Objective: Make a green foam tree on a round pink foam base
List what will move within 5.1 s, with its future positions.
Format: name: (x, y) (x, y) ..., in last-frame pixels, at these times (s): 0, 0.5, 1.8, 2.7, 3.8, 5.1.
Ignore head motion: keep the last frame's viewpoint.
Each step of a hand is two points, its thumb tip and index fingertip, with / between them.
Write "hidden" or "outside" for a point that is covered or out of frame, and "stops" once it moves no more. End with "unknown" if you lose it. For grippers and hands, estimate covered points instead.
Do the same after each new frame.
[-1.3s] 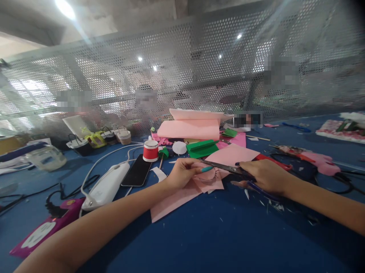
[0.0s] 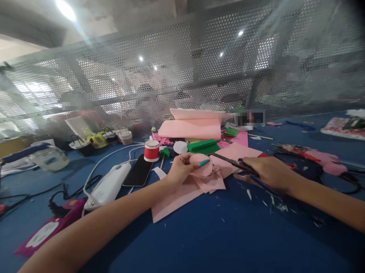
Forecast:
large scissors with dark blue handles: (243, 167) (245, 165) (244, 166) (243, 167) (243, 166) (250, 159)
pink foam circle: (201, 165) (194, 157) (199, 156) (201, 159) (202, 160) (206, 176)
left hand: (205, 164)/(201, 160) (199, 156)/(193, 146) (203, 159)/(201, 157) (205, 162)/(202, 156) (208, 167)/(202, 155) (180, 151)/(181, 143)
right hand: (239, 176)/(246, 172) (242, 168)/(249, 167) (240, 169)/(246, 167) (242, 170)/(244, 166) (240, 170)/(245, 168) (248, 160)/(256, 162)

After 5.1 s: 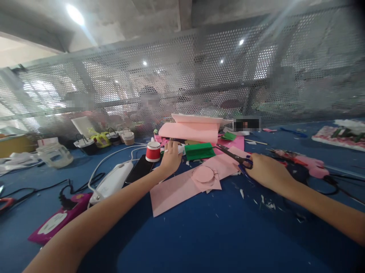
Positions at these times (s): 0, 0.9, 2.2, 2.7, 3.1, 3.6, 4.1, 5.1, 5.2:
large scissors with dark blue handles: (244, 162) (246, 176) stops
pink foam circle: (204, 175) (204, 175) (216, 154) (220, 152) (210, 163) (200, 155) (204, 158) (195, 152) (196, 152)
white round disc: (181, 149) (179, 135) (196, 149) (204, 158) (203, 157) hidden hidden hidden hidden
pink foam offcut: (212, 184) (212, 184) (226, 169) (227, 168) (222, 175) (213, 176) (218, 174) (213, 179) (213, 180)
left hand: (180, 152)/(181, 145) (179, 137)/(176, 126) (196, 151)/(188, 139) (205, 160)/(202, 147) (205, 160)/(205, 150) (197, 153)/(193, 147) (200, 155)/(198, 146) (192, 154)/(190, 145) (193, 154)/(192, 146)
right hand: (243, 162)/(250, 164) (237, 164)/(240, 168) (225, 154)/(222, 150) (229, 149)/(225, 146) (217, 160)/(218, 156) (214, 164)/(218, 163) (216, 162)/(216, 157) (213, 187)/(213, 175) (216, 185)/(213, 181)

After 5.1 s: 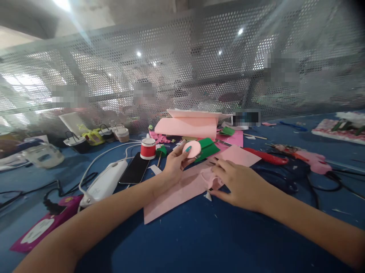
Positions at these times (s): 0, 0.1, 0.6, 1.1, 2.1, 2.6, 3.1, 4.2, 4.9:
pink foam circle: (192, 149) (193, 149) (195, 153) (200, 157) (210, 173) (210, 174) (211, 174) (202, 158) (204, 162)
pink foam offcut: (211, 179) (211, 180) (234, 138) (232, 149) (242, 157) stops
pink hot glue gun: (309, 159) (309, 159) (309, 159) (309, 159) hidden hidden (312, 131) (261, 136) (254, 143)
left hand: (189, 151)/(187, 142) (190, 152)/(189, 143) (194, 153)/(193, 145) (200, 156)/(197, 146) (210, 168)/(211, 161) (215, 189)/(216, 161) (215, 186)/(218, 164) (195, 155)/(199, 156) (202, 161)/(200, 155)
right hand: (211, 187)/(211, 174) (215, 185)/(211, 181) (224, 157)/(222, 136) (230, 150)/(223, 140) (264, 137)/(286, 129) unknown

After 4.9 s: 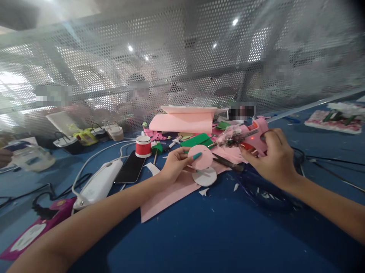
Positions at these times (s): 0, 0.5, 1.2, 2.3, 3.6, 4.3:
pink foam circle: (200, 158) (205, 160) (203, 157) (177, 161) hidden hidden
white round disc: (204, 177) (204, 177) (204, 177) (207, 175) (196, 153) (201, 156)
pink hot glue gun: (249, 136) (240, 148) (252, 130) (248, 134) (245, 136) (245, 136)
left hand: (197, 157)/(196, 152) (203, 162)/(201, 154) (200, 159)/(197, 152) (202, 176)/(208, 157) (202, 167)/(182, 132) (205, 171)/(190, 135)
right hand: (243, 147)/(259, 144) (233, 154)/(230, 156) (248, 141)/(262, 139) (253, 144)/(258, 141) (243, 147)/(253, 151) (243, 147)/(251, 148)

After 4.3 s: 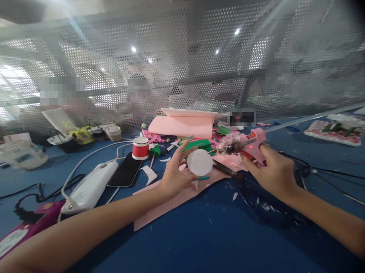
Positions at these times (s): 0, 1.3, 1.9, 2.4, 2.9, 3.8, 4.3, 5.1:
white round disc: (200, 162) (198, 160) (196, 158) (196, 157) (195, 157) (195, 158) (196, 159) (197, 162)
pink hot glue gun: (246, 144) (247, 143) (247, 144) (246, 145) (244, 147) (238, 152) (234, 153) (232, 154)
left hand: (204, 178)/(190, 139) (203, 175)/(191, 141) (203, 173)/(189, 142) (202, 171)/(187, 142) (202, 171)/(187, 142) (202, 172)/(187, 142) (204, 173)/(186, 142) (206, 176)/(190, 143)
right hand: (244, 155)/(252, 157) (246, 155)/(251, 151) (248, 156)/(255, 160) (248, 156)/(258, 162) (245, 157)/(256, 163) (241, 160)/(253, 168) (237, 162)/(244, 163) (237, 163)/(241, 164)

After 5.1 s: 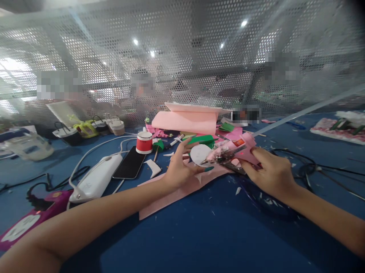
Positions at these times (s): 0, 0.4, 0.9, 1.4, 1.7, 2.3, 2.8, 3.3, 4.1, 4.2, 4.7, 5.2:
white round disc: (201, 155) (202, 156) (203, 158) (205, 161) (206, 162) (206, 162) (207, 162) (207, 163) (207, 162) stops
pink hot glue gun: (236, 149) (236, 149) (235, 148) (234, 147) (235, 147) (236, 146) (236, 146) (237, 143) (240, 141) (240, 141) (243, 140) (246, 139)
left hand: (210, 170)/(194, 137) (212, 172)/(196, 138) (213, 174)/(199, 138) (213, 177)/(200, 137) (214, 179)/(200, 137) (215, 178)/(201, 137) (215, 179)/(201, 137) (215, 179)/(202, 137) (215, 179)/(205, 142) (215, 179)/(205, 142) (213, 177)/(204, 143) (212, 175)/(202, 143)
right hand: (241, 157)/(245, 158) (241, 157)/(245, 159) (242, 157)/(246, 160) (239, 157)/(245, 161) (239, 156)/(245, 159) (235, 157)/(246, 160) (237, 156)/(243, 159) (237, 155)/(244, 157) (241, 152)/(248, 155) (242, 152)/(247, 153) (246, 152)/(249, 150) (249, 150)/(252, 150)

